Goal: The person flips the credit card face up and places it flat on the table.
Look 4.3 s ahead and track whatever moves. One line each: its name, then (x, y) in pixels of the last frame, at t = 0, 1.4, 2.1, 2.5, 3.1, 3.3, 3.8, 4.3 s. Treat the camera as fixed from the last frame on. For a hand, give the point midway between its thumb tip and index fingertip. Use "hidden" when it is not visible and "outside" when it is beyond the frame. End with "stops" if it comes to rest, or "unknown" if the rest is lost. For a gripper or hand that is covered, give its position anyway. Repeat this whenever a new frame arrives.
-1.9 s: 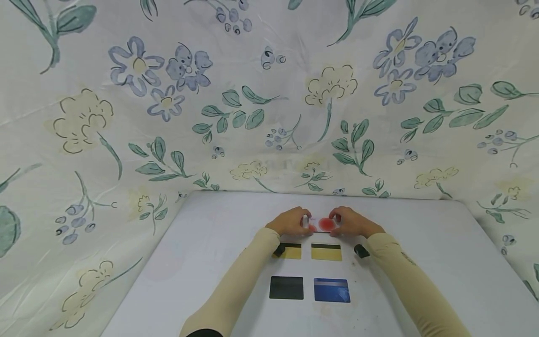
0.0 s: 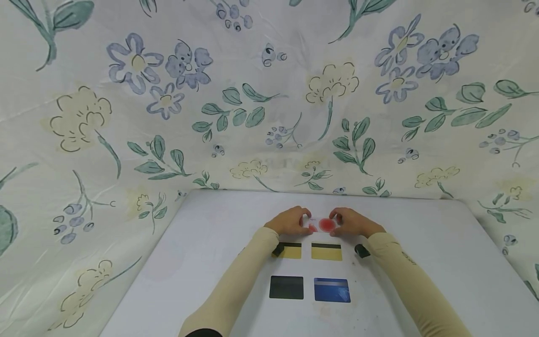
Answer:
left hand: (297, 224) (283, 226) (274, 236) (270, 239) (266, 242) (265, 244) stops
right hand: (315, 226) (310, 218) (299, 226) (295, 234) (290, 240) (289, 243) (288, 247) (288, 248)

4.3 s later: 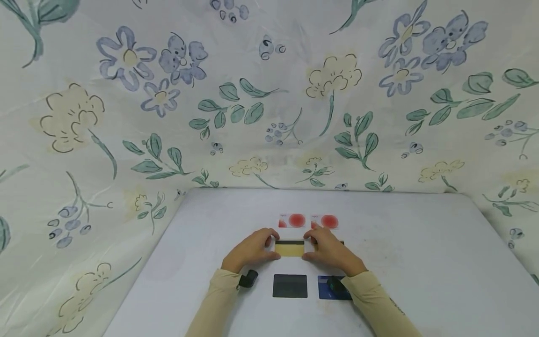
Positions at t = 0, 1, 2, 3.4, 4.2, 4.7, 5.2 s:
left hand: (265, 247) (265, 246) (266, 247) (276, 244) (282, 243) stops

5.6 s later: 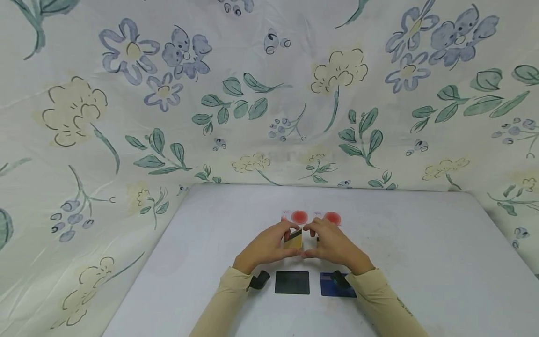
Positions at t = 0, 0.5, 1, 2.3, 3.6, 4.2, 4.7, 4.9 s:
left hand: (286, 240) (285, 239) (286, 238) (281, 234) (272, 232) (270, 235) stops

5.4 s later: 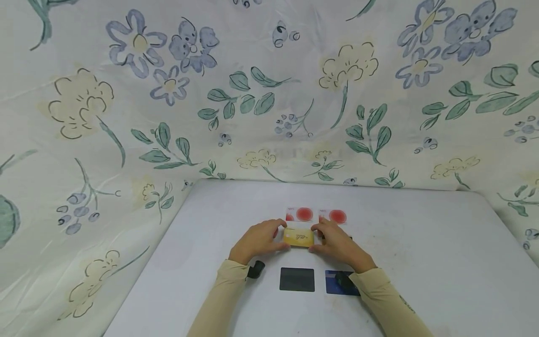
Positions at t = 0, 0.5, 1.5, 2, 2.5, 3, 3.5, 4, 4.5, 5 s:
gold credit card: (324, 238) (324, 238) (324, 238) (324, 238) (324, 238) (324, 238) (324, 238) (324, 238) (324, 238) (356, 243)
left hand: (274, 236) (274, 238) (274, 239) (274, 239) (275, 238) (280, 234) (290, 233) (304, 234) (310, 238) (310, 241)
right hand: (295, 240) (295, 240) (296, 241) (296, 241) (302, 234) (308, 228) (320, 227) (324, 233) (327, 242) (331, 243)

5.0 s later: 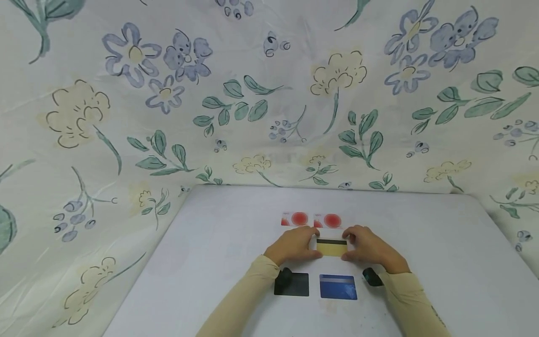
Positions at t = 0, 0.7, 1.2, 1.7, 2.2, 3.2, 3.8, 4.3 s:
left hand: (305, 245) (306, 244) (306, 244) (305, 244) (306, 244) (315, 241) (321, 241) (326, 238)

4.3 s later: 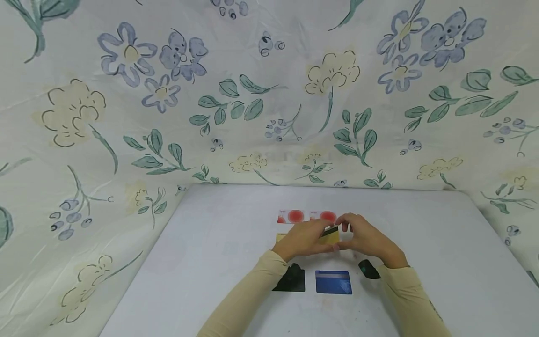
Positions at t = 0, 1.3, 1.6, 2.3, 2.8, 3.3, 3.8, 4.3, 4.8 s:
left hand: (321, 236) (320, 233) (321, 233) (322, 232) (318, 231) (313, 228) (308, 228) (305, 231) (303, 233)

